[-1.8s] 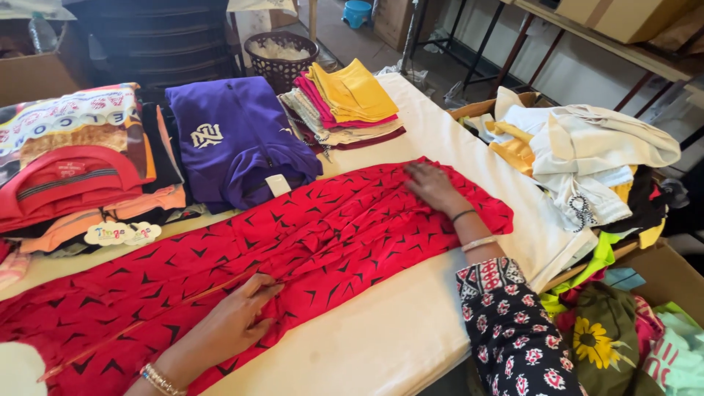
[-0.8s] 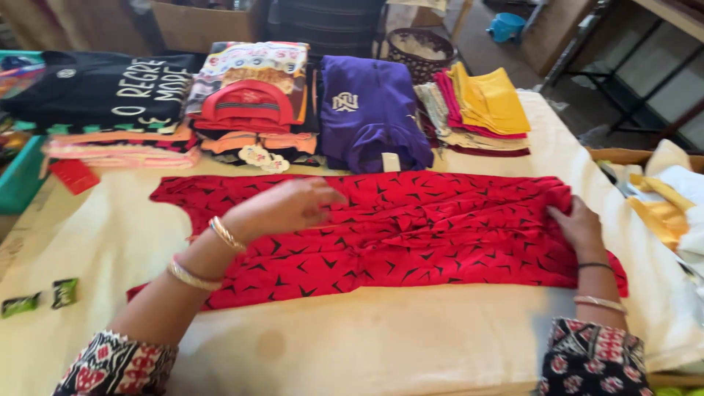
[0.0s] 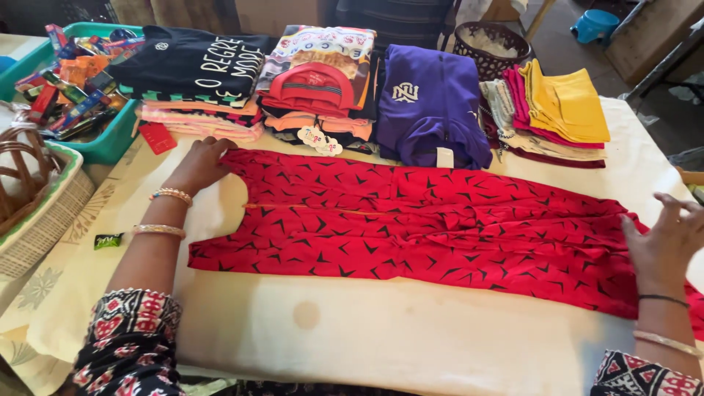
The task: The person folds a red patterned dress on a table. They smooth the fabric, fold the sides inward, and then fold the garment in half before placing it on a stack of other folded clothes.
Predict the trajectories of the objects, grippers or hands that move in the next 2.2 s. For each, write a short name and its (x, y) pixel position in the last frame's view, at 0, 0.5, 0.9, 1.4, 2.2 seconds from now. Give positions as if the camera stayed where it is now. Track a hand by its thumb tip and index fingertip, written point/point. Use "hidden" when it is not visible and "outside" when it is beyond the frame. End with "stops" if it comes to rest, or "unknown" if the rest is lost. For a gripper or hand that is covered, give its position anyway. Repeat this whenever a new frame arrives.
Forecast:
red dress with black pattern: (424, 225) (417, 221) (415, 223) (423, 227) (407, 223)
left hand: (228, 169)/(233, 147) (235, 185)/(235, 184) (242, 242)/(231, 235) (234, 283)/(236, 258) (177, 268)/(178, 262)
right hand: (627, 223)/(658, 210) (432, 238)/(428, 218) (391, 278)/(385, 250) (398, 265)/(405, 246) (417, 266)/(415, 231)

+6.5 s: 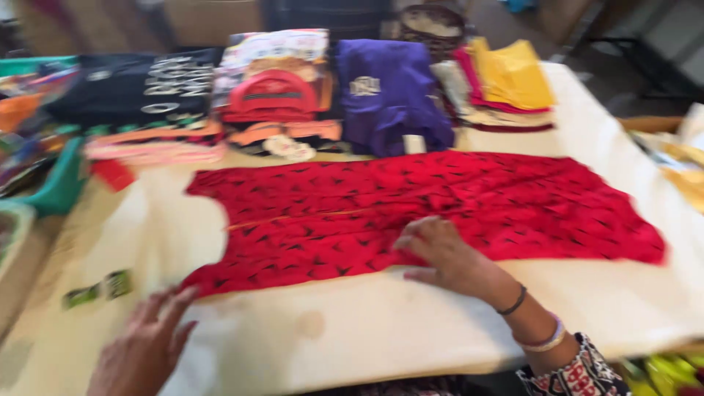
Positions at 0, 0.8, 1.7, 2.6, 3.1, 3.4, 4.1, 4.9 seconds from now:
red dress with black pattern: (424, 215) (342, 209) (337, 205) (302, 207) (300, 215) (317, 222) (305, 214) (291, 219)
right hand: (409, 267)/(404, 238) (561, 204)/(550, 194) (507, 163)/(516, 145) (406, 226)/(403, 191) (461, 215)/(440, 189) (435, 228)/(415, 188) (466, 234)/(464, 194) (405, 167)/(408, 147)

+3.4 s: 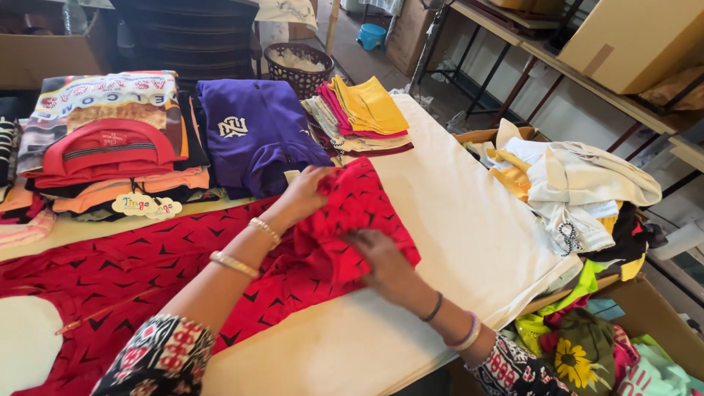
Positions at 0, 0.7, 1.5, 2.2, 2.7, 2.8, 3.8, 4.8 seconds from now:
red dress with black pattern: (248, 275) (233, 267) (221, 271) (213, 271) (224, 268) (234, 262) (359, 255) (282, 278)
left hand: (324, 198)/(332, 172) (353, 264)/(341, 217) (353, 268)/(339, 220) (339, 239)/(311, 203) (331, 234)/(303, 202) (335, 228)/(307, 199) (419, 172)/(452, 164) (197, 298)/(226, 277)
right hand: (369, 272)/(346, 233) (400, 276)/(394, 237) (342, 208)/(344, 187) (375, 281)/(381, 240) (388, 238)/(393, 211) (397, 233)/(395, 199) (458, 207)/(452, 187) (318, 321)/(288, 297)

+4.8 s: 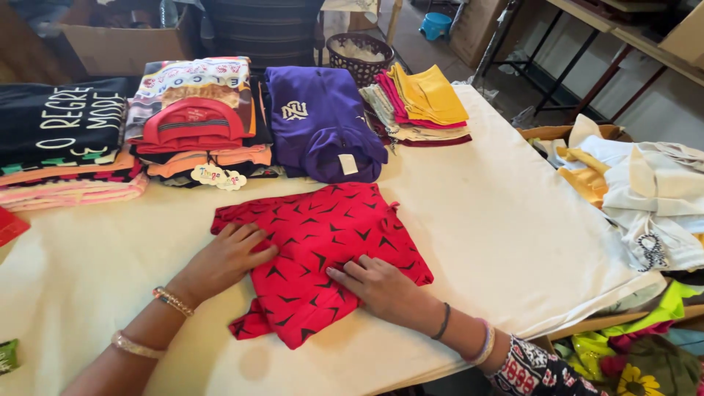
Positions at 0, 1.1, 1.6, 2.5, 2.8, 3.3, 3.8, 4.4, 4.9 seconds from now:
red dress with black pattern: (324, 251) (325, 255) (328, 248) (329, 234) (343, 236) (353, 256) (350, 265) (348, 264) (357, 272)
left hand: (248, 261)/(274, 245) (315, 276)/(309, 230) (301, 272)/(314, 245) (295, 277)/(320, 242) (290, 251)/(308, 208) (297, 243)/(307, 223) (290, 258)/(295, 222) (274, 270)/(290, 232) (322, 281)/(329, 259)
right hand: (356, 295)/(328, 269) (362, 213)/(364, 192) (383, 230)/(377, 191) (389, 222)/(383, 212) (422, 176)/(412, 172) (378, 173)/(383, 172) (376, 184)/(382, 190) (380, 174)/(385, 170) (434, 285)/(421, 268)

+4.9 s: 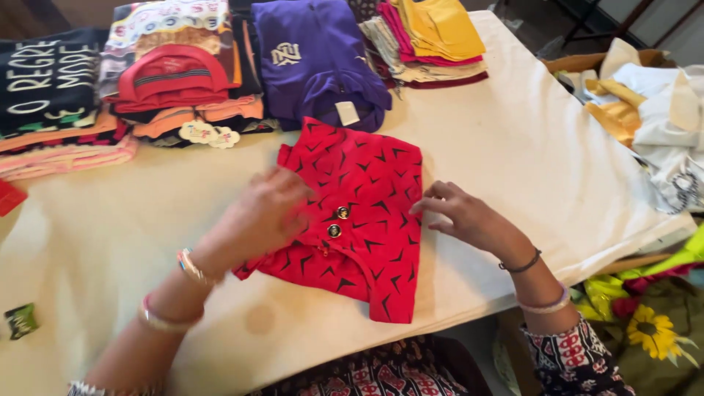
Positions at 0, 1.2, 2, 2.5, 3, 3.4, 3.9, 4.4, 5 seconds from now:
red dress with black pattern: (347, 218) (360, 209) (350, 208) (345, 209) (332, 211) (340, 220) (336, 214) (336, 218) (349, 127)
left hand: (310, 229)/(316, 206) (394, 285)/(419, 264) (393, 318)/(398, 303) (398, 335)/(407, 317) (396, 292)/(389, 236) (320, 161)/(321, 143) (307, 129)/(298, 111) (289, 206)/(277, 198) (294, 124)/(297, 70)
right hand: (427, 227)/(413, 210) (416, 208)/(410, 200) (423, 182)/(419, 178) (424, 181)/(424, 180) (377, 194)/(366, 161) (383, 154)/(392, 137) (390, 146)/(398, 142) (390, 226)/(400, 173) (415, 139)/(400, 67)

